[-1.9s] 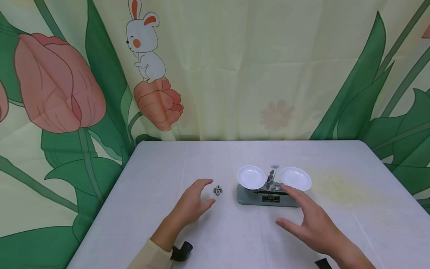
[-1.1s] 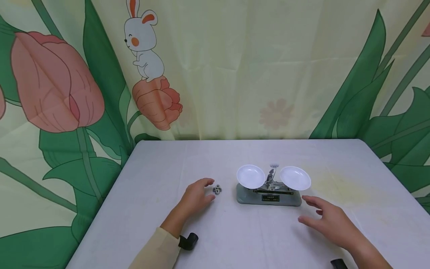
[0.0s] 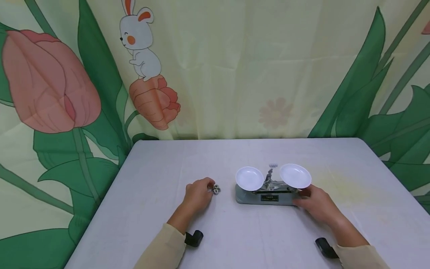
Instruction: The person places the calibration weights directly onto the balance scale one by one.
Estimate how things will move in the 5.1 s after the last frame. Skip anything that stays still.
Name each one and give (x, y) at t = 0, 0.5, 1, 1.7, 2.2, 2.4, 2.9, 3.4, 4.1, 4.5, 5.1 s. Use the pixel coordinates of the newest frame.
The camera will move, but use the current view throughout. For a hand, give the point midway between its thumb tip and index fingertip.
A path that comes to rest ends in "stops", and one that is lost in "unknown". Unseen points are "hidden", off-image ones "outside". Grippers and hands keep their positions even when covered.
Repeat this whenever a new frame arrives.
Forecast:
small steel calibration weight: (216, 186) (216, 186) (216, 186) (215, 181) (220, 178) (223, 176) (234, 171) (242, 170) (242, 171) stops
left hand: (216, 190) (216, 190) (215, 190) (217, 184) (223, 180) (226, 178) (238, 174) (246, 172) stops

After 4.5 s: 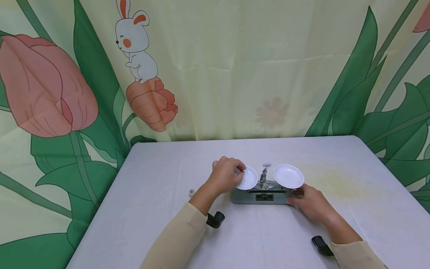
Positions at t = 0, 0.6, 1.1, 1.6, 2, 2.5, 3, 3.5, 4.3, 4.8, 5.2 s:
left hand: (246, 173) (246, 172) (241, 171) (228, 172) (221, 182) (221, 190) (221, 193) (220, 196) (219, 199) (222, 197) (225, 193)

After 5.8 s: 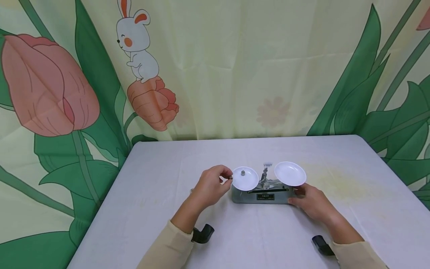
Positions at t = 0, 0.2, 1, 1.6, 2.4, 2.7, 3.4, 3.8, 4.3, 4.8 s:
left hand: (235, 180) (238, 177) (242, 175) (242, 175) (239, 170) (228, 170) (222, 184) (221, 187) stops

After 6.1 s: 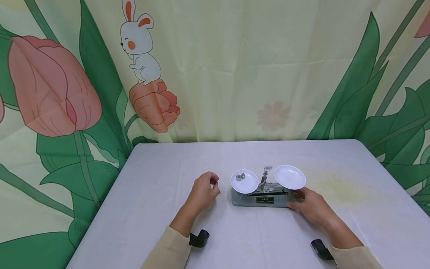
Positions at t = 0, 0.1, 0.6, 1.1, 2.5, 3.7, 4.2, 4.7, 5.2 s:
small steel calibration weight: (216, 183) (217, 182) (221, 178) (233, 179) (246, 178) stops
left hand: (220, 185) (221, 184) (226, 180) (238, 181) (252, 182) (240, 170) (227, 177) (225, 189) (224, 193)

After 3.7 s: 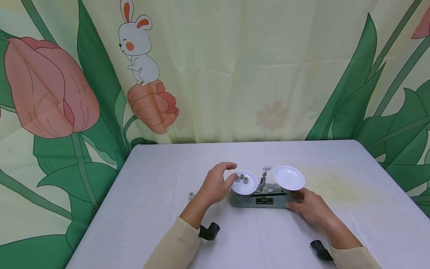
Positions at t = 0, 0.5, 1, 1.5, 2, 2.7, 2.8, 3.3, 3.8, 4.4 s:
tiny steel calibration weight: hidden hidden hidden (219, 193) (221, 193) (227, 182) (229, 181) (236, 182) (239, 183) (240, 183)
left hand: (239, 171) (226, 178) (224, 190) (224, 194) (224, 196) (229, 183) (232, 183) (239, 184) (242, 185) (243, 185)

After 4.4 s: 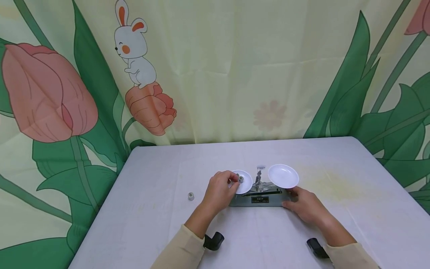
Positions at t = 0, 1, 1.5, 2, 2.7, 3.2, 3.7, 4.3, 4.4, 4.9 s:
larger steel calibration weight: (191, 197) hidden hidden (190, 195) (198, 190) (219, 178) (241, 176) (258, 171) (260, 170) (273, 167)
left hand: (240, 184) (214, 182) (196, 190) (193, 196) (201, 192) (224, 181) (245, 178) (263, 173) (265, 172) (277, 169)

